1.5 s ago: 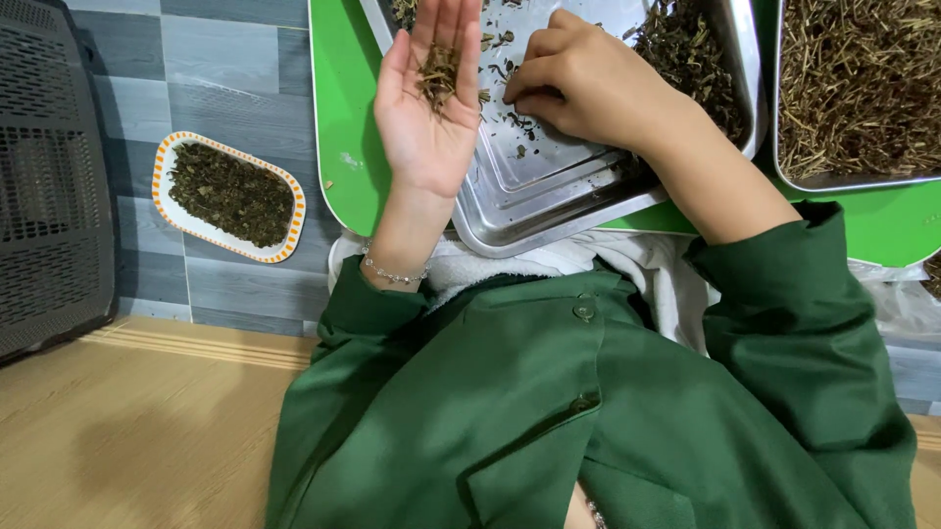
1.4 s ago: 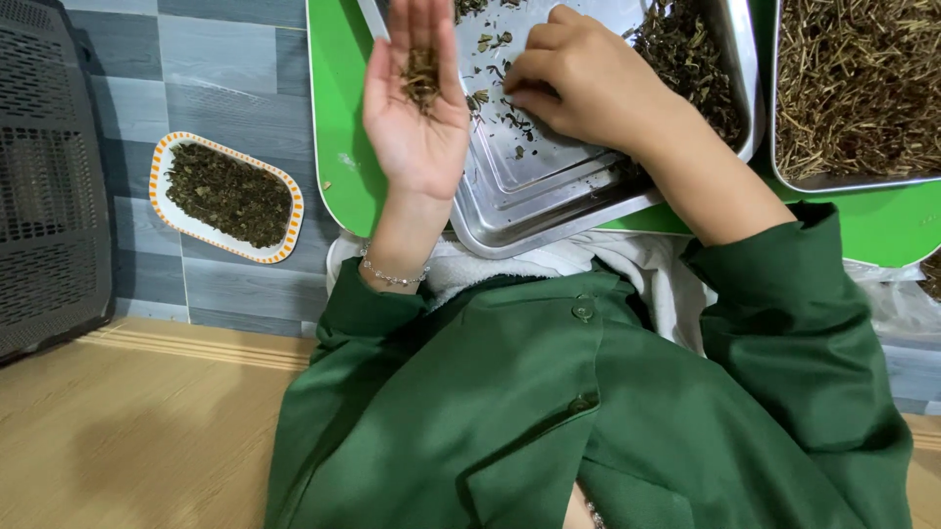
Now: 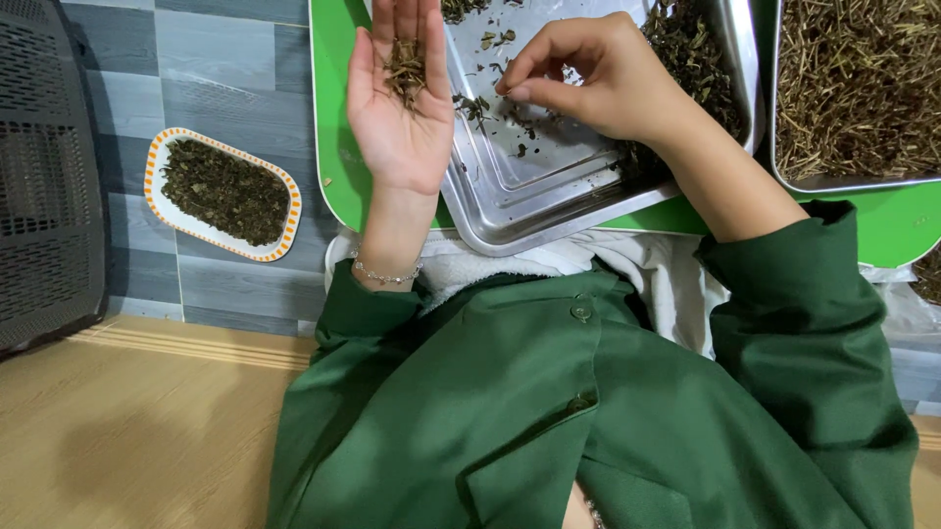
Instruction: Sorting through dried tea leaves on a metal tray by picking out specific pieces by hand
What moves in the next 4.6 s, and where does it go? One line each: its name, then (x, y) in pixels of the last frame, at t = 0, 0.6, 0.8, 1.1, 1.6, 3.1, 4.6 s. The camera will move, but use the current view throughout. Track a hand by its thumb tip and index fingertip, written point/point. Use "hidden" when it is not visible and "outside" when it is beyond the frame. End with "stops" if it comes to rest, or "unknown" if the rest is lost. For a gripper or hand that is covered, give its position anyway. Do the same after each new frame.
bunch of dried tea stems: (404, 72) (471, 101) (482, 102) (437, 91) (393, 88) (417, 93) (453, 80)
left hand: (360, 39)/outside (445, 51)/(495, 19) (458, 53)/(504, 25) (395, 45)/(438, 7) (354, 53)/(380, 9) (381, 50)/(418, 13) (425, 26)/outside
right hand: (510, 93)/(511, 83) (509, 81)/(504, 88) (508, 76)/(500, 79) (535, 39)/(544, 41) (456, 111)/(457, 93) (490, 74)/(497, 73) (545, 14)/(520, 17)

